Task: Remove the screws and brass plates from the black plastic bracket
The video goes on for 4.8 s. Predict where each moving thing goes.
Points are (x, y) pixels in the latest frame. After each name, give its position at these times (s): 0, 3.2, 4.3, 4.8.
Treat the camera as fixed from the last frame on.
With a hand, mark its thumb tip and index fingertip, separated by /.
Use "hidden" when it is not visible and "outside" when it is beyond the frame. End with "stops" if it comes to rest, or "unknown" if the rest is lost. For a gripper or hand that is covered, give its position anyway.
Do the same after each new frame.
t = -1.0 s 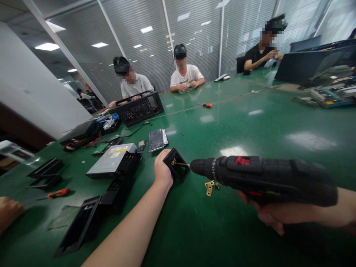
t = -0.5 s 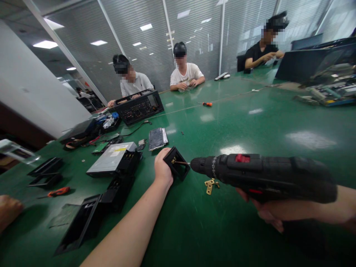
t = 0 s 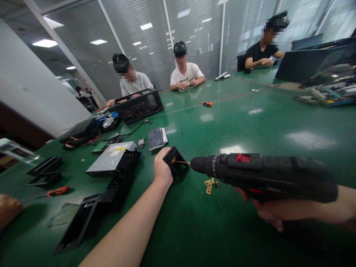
black cordless drill: (266, 177) (264, 176) (259, 175) (260, 175)
right hand: (261, 218)/(242, 200) (258, 221)/(242, 204) (260, 222)/(230, 195) (260, 217)/(235, 192)

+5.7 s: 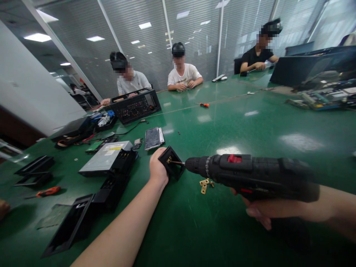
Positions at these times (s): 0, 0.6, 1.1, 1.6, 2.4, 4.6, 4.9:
black cordless drill: (255, 177) (253, 176) (254, 176) (251, 170) (255, 174) hidden (257, 179)
right hand: (249, 216)/(235, 209) (248, 216)/(231, 198) (248, 214)/(228, 197) (249, 208)/(233, 196) (249, 216)/(233, 201) unknown

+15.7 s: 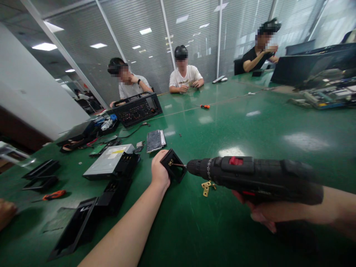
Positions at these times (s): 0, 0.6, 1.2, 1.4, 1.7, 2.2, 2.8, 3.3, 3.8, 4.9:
right hand: (257, 222)/(238, 205) (255, 223)/(239, 203) (255, 224)/(239, 205) (254, 221)/(240, 204) (256, 223)/(241, 205) (253, 223)/(238, 204) (256, 225)/(237, 206) (254, 222)/(232, 201) (251, 220)/(237, 196) unknown

